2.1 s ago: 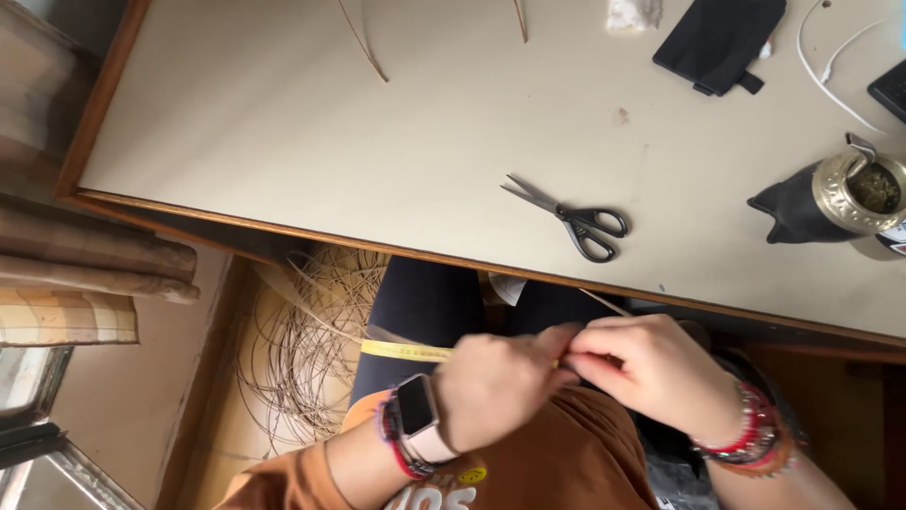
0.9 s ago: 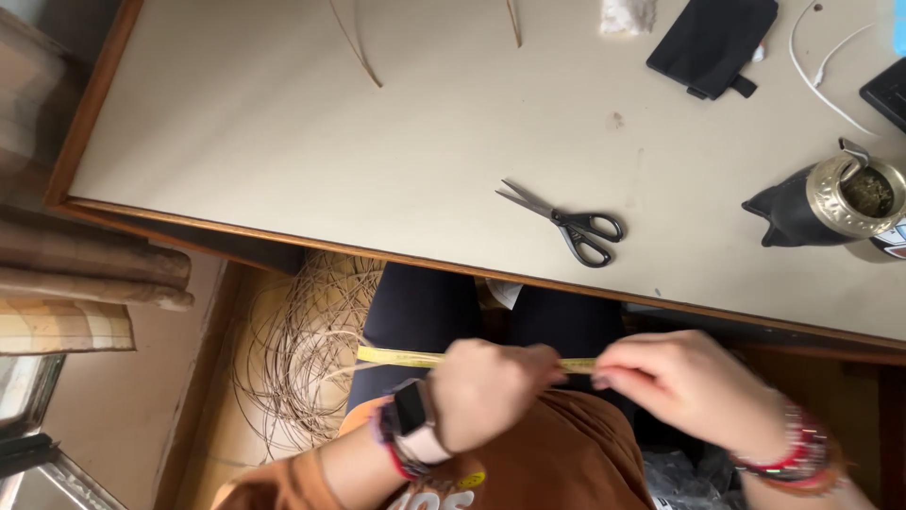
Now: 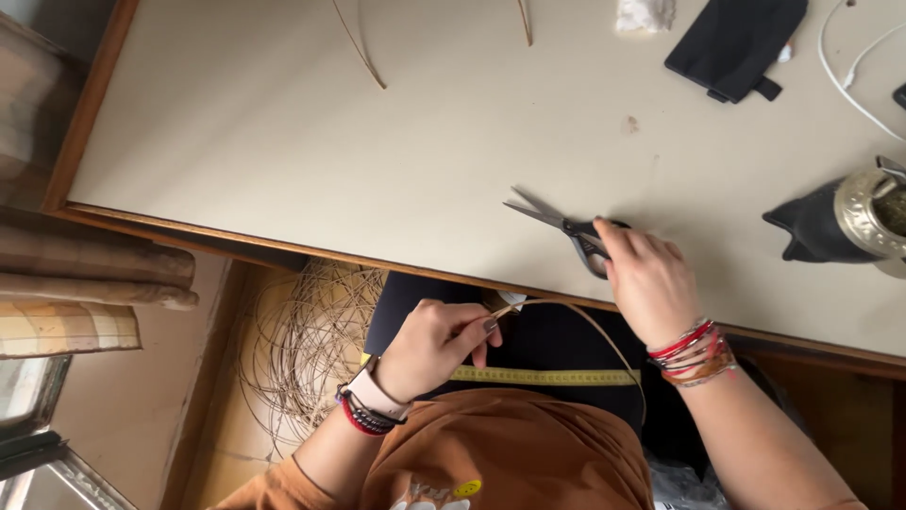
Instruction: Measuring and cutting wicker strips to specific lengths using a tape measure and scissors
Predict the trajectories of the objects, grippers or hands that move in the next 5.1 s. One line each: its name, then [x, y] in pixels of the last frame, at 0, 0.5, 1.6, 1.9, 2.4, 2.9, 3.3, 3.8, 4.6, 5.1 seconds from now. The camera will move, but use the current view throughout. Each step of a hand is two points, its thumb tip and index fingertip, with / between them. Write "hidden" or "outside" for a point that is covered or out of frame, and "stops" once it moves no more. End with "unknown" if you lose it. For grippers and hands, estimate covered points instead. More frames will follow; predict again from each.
black-handled scissors: [571, 227] [571, 275] [565, 355] [576, 345] [586, 247] stops
bundle of wicker strips: [498, 313] [494, 304] [539, 342] [528, 329] [534, 302] [532, 291] [505, 287] [514, 330] [548, 379] [553, 374]
left hand: [492, 320]/[495, 350] [488, 310]/[494, 332] [534, 351]/[539, 373] [523, 341]/[535, 363] [543, 314]/[563, 330] [531, 300]/[560, 301] [449, 235]/[458, 214] [471, 336]/[367, 308] [566, 401]/[544, 365] [566, 406]/[564, 342]
right hand: [612, 263]/[599, 220] [610, 292]/[593, 252] [563, 403]/[549, 383] [576, 379]/[564, 376] [568, 333]/[572, 364] [541, 332]/[548, 370] [554, 328]/[552, 352] [584, 353]/[602, 362] [560, 381]/[572, 384] [567, 378]/[593, 386]

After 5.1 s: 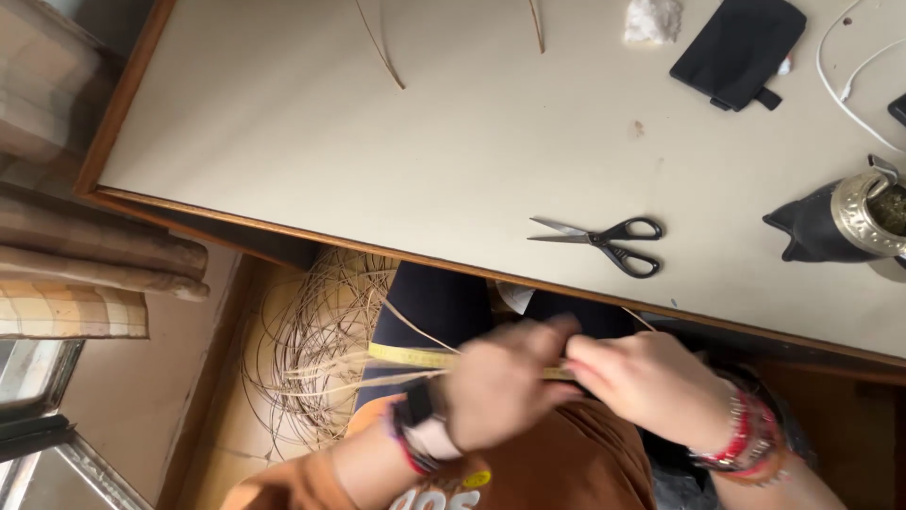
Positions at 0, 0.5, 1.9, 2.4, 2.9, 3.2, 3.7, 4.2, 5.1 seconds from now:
bundle of wicker strips: [562, 363] [559, 349] [543, 302] [546, 301] [552, 307] [568, 346] [555, 344] [544, 341] [543, 326]
left hand: [575, 392]/[573, 330] [554, 383]/[555, 298] [397, 299]/[402, 298] [402, 308]/[417, 295] [420, 332]/[447, 311] [570, 386]/[568, 319] [560, 385]/[561, 312] [544, 374]/[542, 312] [442, 323]/[432, 318]
right hand: [574, 369]/[600, 377] [592, 361]/[611, 371] [699, 338]/[716, 360] [699, 339]/[707, 348] [695, 345]/[686, 341] [585, 356]/[608, 364] [587, 355]/[598, 361] [580, 355]/[591, 361] [667, 353]/[668, 371]

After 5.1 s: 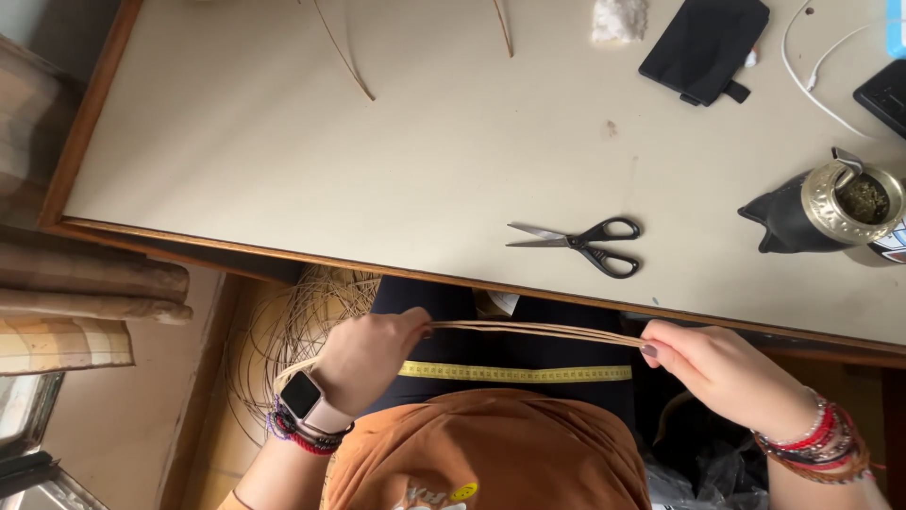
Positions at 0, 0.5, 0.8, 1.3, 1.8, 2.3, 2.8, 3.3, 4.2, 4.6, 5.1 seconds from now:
black-handled scissors: [576, 241] [576, 241] [573, 241] [537, 346] [535, 326] [576, 232] stops
bundle of wicker strips: [531, 327] [566, 335] [464, 277] [456, 287] [490, 306] [496, 295] [506, 311] [484, 275] [476, 316] [542, 370] [539, 359]
left hand: [429, 330]/[419, 326] [534, 353]/[537, 357] [454, 293]/[461, 322] [448, 298]/[460, 321] [481, 322]/[489, 355] [496, 307]/[502, 344] [505, 322]/[515, 350] [486, 290]/[507, 286] [309, 244]/[331, 239] [561, 384]/[542, 355] [527, 393]/[522, 308]
right hand: [655, 347]/[658, 365] [617, 325]/[598, 324] [616, 254]/[593, 223] [553, 400]/[535, 374] [541, 364]/[535, 369] [542, 304]/[531, 261] [525, 299]/[507, 283] [523, 307]/[528, 283] [602, 349]/[624, 372] [554, 371]/[576, 388] [586, 373]/[603, 378]

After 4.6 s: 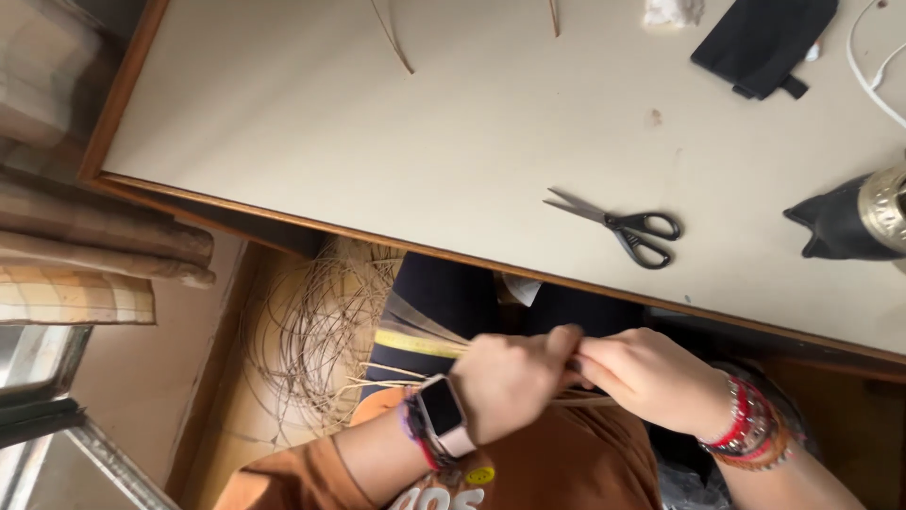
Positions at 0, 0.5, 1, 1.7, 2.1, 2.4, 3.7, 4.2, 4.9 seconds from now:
bundle of wicker strips: [566, 361] [562, 350] [540, 293] [567, 356] [544, 299] [570, 341] [560, 319] [547, 302] [538, 341]
left hand: [587, 375]/[569, 346] [552, 382]/[553, 297] [434, 324]/[450, 307] [567, 385]/[575, 311] [387, 288]/[386, 281] [551, 345]/[536, 355] [437, 314]/[412, 313] [405, 299]/[390, 306] [512, 357]/[524, 299]
right hand: [577, 363]/[598, 382] [609, 368]/[627, 374] [683, 353]/[700, 365] [601, 367]/[628, 376] [707, 357]/[721, 370] [608, 353]/[625, 362] [714, 369]/[736, 381] [729, 360]/[747, 375] [601, 357]/[629, 368]

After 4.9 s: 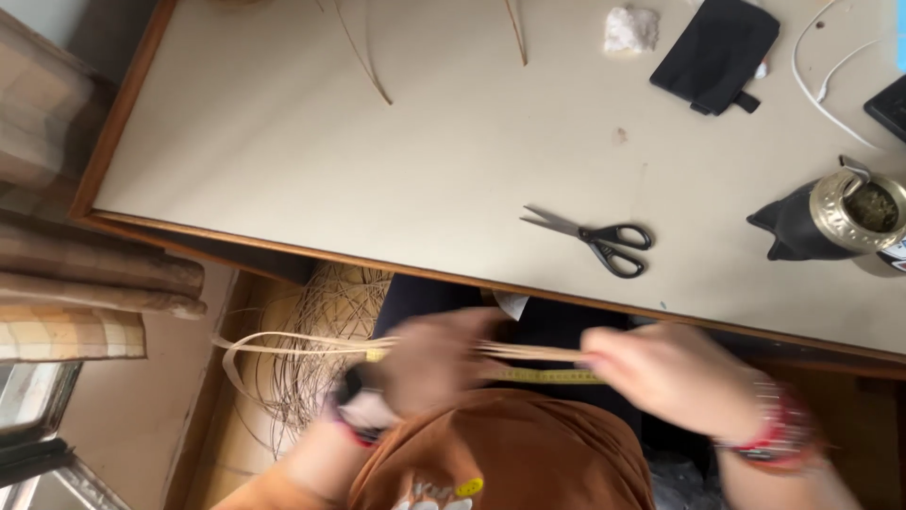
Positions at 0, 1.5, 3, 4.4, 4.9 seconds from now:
black-handled scissors: [587, 235] [587, 235] [556, 327] [591, 230] [591, 230]
bundle of wicker strips: [527, 351] [569, 361] [522, 322] [499, 273] [520, 327]
left hand: [502, 368]/[511, 311] [573, 389]/[561, 361] [504, 340]/[508, 367] [485, 228]/[503, 244] [392, 303]/[376, 347]
right hand: [589, 364]/[616, 373] [582, 364]/[607, 370] [573, 369]/[553, 378] [529, 320]/[495, 305] [616, 369]/[644, 378]

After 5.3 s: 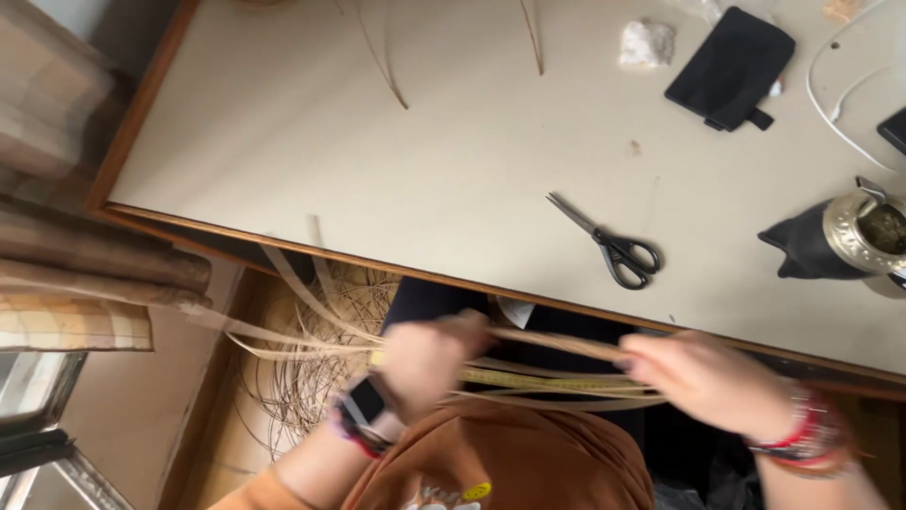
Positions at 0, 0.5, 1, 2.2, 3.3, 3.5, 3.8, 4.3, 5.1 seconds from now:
bundle of wicker strips: [538, 339] [559, 379] [545, 353] [541, 349] [527, 307] [559, 357] [541, 309] [547, 317] [557, 357]
left hand: [466, 342]/[472, 343] [581, 391]/[572, 342] [492, 351]/[502, 321] [532, 381]/[544, 318] [423, 325]/[402, 318] [579, 373]/[548, 350] [412, 300]/[386, 304] [410, 313]/[401, 314] [568, 390]/[563, 322]
right hand: [629, 368]/[643, 380] [566, 381]/[588, 394] [600, 368]/[621, 378] [582, 364]/[607, 373] [648, 356]/[666, 365] [570, 363]/[596, 368] [705, 363]/[724, 375] [696, 358]/[722, 372] [574, 365]/[603, 373]

